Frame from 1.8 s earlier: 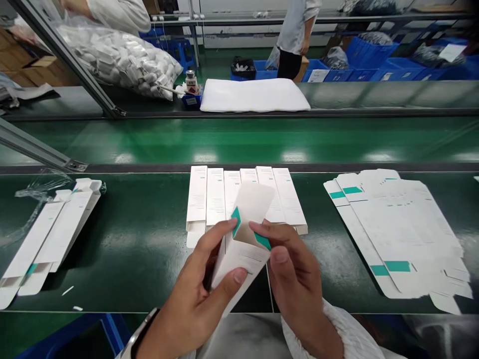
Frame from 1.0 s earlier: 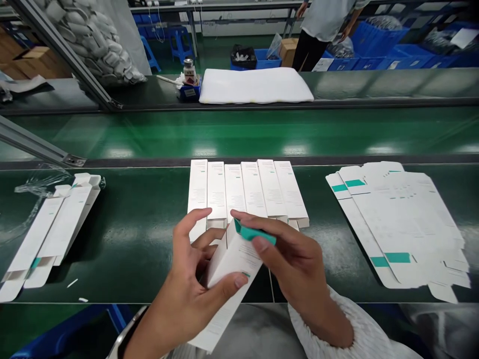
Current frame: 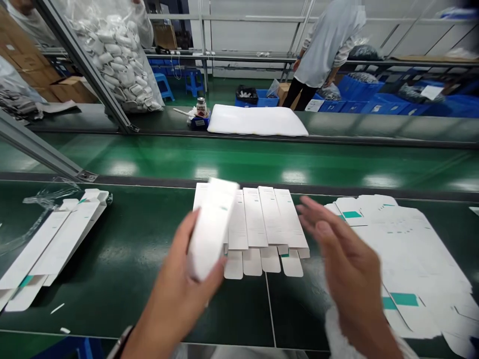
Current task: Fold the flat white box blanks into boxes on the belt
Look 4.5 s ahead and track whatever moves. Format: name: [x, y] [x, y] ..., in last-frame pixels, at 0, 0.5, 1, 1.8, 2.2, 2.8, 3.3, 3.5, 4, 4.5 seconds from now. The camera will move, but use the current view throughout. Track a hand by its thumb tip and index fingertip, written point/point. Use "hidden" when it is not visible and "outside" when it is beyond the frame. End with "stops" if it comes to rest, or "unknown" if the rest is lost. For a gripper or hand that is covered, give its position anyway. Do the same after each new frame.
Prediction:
white carton with teal flaps: [213, 227] [200, 209] [201, 214] stops
white carton with teal flaps: [400, 257] [399, 251] [375, 259] [302, 286] [286, 278] [275, 300] [262, 324] [259, 337] [258, 331] [254, 323]
left hand: [225, 248]/[206, 210] [205, 209]/[187, 189] [256, 268]/[252, 226] [289, 356]/[258, 242] [264, 299]/[265, 296] [279, 313]/[271, 269] [262, 308]/[239, 254] [266, 315]/[237, 249] [267, 321]/[244, 255] [256, 314]/[246, 267]
right hand: [319, 222]/[311, 205] [352, 237]/[375, 237] unknown

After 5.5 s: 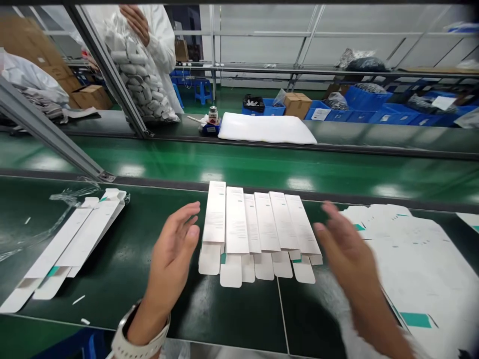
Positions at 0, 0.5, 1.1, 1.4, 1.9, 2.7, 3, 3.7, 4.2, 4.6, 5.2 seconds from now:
white carton with teal flaps: [415, 269] [407, 264] [323, 292] [343, 321] [344, 321] outside outside [292, 351] [280, 325] [268, 311] [267, 217]
right hand: [313, 225]/[320, 206] [379, 254]/[422, 243] [333, 281]/[334, 260] outside/[295, 267] [344, 277]/[321, 270] [312, 313]/[313, 297] [295, 332]/[308, 318] [294, 293]/[294, 286] [285, 276]/[283, 267] [273, 294]/[275, 268] [270, 214]/[274, 199]

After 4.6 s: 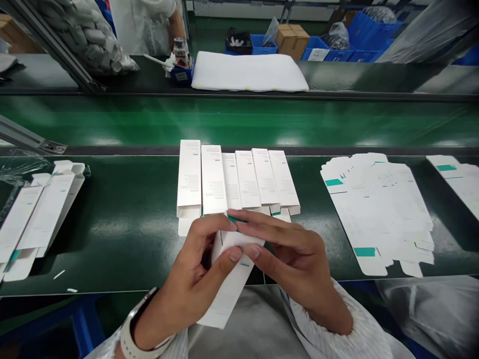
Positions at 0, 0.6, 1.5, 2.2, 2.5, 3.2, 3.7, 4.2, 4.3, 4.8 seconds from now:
white carton with teal flaps: [229, 271] [242, 173] [234, 178] stops
white carton with teal flaps: [376, 209] [376, 209] hidden [276, 254] [269, 243] [253, 268] [228, 285] [225, 285] [224, 284] [227, 280]
left hand: [235, 249]/[235, 229] [176, 182]/[166, 166] [147, 207]/[150, 195] [254, 321]/[234, 219] [247, 275]/[247, 278] [253, 277]/[253, 235] [236, 264]/[210, 226] [244, 269]/[214, 224] [245, 268]/[214, 222] [247, 270]/[223, 221]
right hand: [245, 250]/[243, 225] [249, 171]/[256, 155] unknown

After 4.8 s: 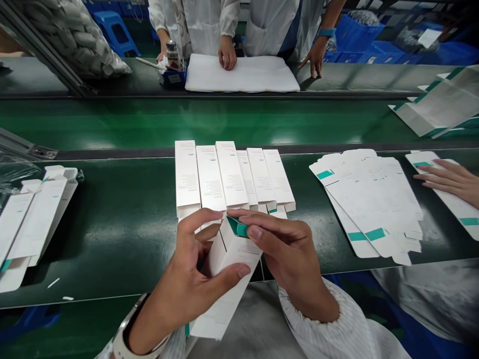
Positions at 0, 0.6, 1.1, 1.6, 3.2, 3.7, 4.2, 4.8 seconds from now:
white carton with teal flaps: [227, 274] [230, 274] [269, 172] [251, 172] stops
white carton with teal flaps: [370, 201] [370, 201] [370, 201] [368, 202] [258, 255] [248, 261] [243, 287] [241, 298]
left hand: [246, 264]/[221, 217] [238, 256]/[227, 234] [158, 186]/[153, 172] [158, 194]/[156, 178] unknown
right hand: [243, 228]/[241, 220] [239, 255]/[238, 235] [276, 166]/[275, 154] [336, 194]/[363, 191] [264, 270]/[257, 211] [246, 288]/[236, 228] [258, 258]/[243, 249] [246, 245]/[246, 240]

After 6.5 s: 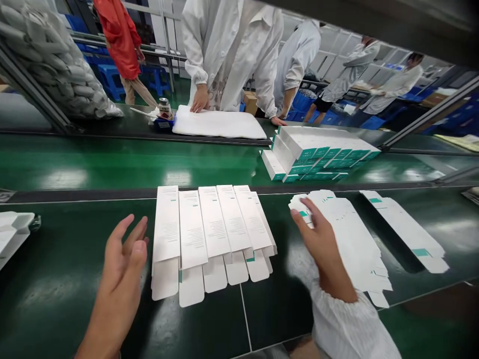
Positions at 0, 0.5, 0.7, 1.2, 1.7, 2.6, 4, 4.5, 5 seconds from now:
white carton with teal flaps: [343, 239] [350, 247] [337, 258] [265, 320] [223, 334] [227, 352] [289, 218] [273, 226] [273, 226]
white carton with teal flaps: hidden hidden [344, 249] [344, 249] [344, 249] [344, 249] [344, 249] [339, 237] [319, 296]
left hand: [143, 234]/[132, 216] [127, 268]/[115, 247] [161, 301]/[161, 282] outside/[215, 281] [227, 343]/[198, 276] [216, 352]/[198, 286] [141, 242]/[137, 212] [144, 229]/[150, 219] outside/[217, 268]
right hand: [288, 210]/[298, 201] [335, 226]/[350, 228] unknown

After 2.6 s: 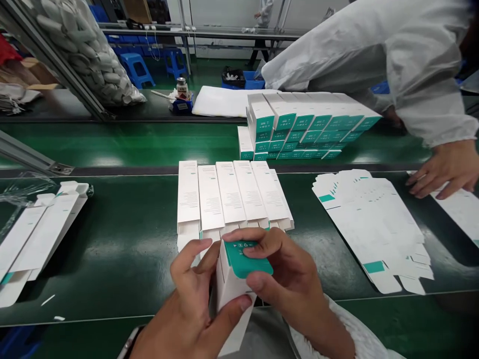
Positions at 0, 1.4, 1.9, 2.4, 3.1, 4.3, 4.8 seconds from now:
white carton with teal flaps: [239, 284] [309, 184] [289, 191] stops
white carton with teal flaps: [370, 226] [370, 226] [369, 217] [333, 252] [260, 269] [231, 298] [236, 309]
left hand: [231, 293]/[215, 240] [166, 205]/[162, 182] [168, 193]/[173, 190] [265, 305]/[232, 228] [247, 277]/[244, 303] [232, 278]/[198, 231] [231, 278]/[201, 228]
right hand: [242, 284]/[251, 261] [307, 179]/[300, 169] [333, 208]/[357, 200] [324, 245]/[331, 220] [236, 271]/[241, 249] [247, 281]/[242, 264] [246, 253]/[239, 250]

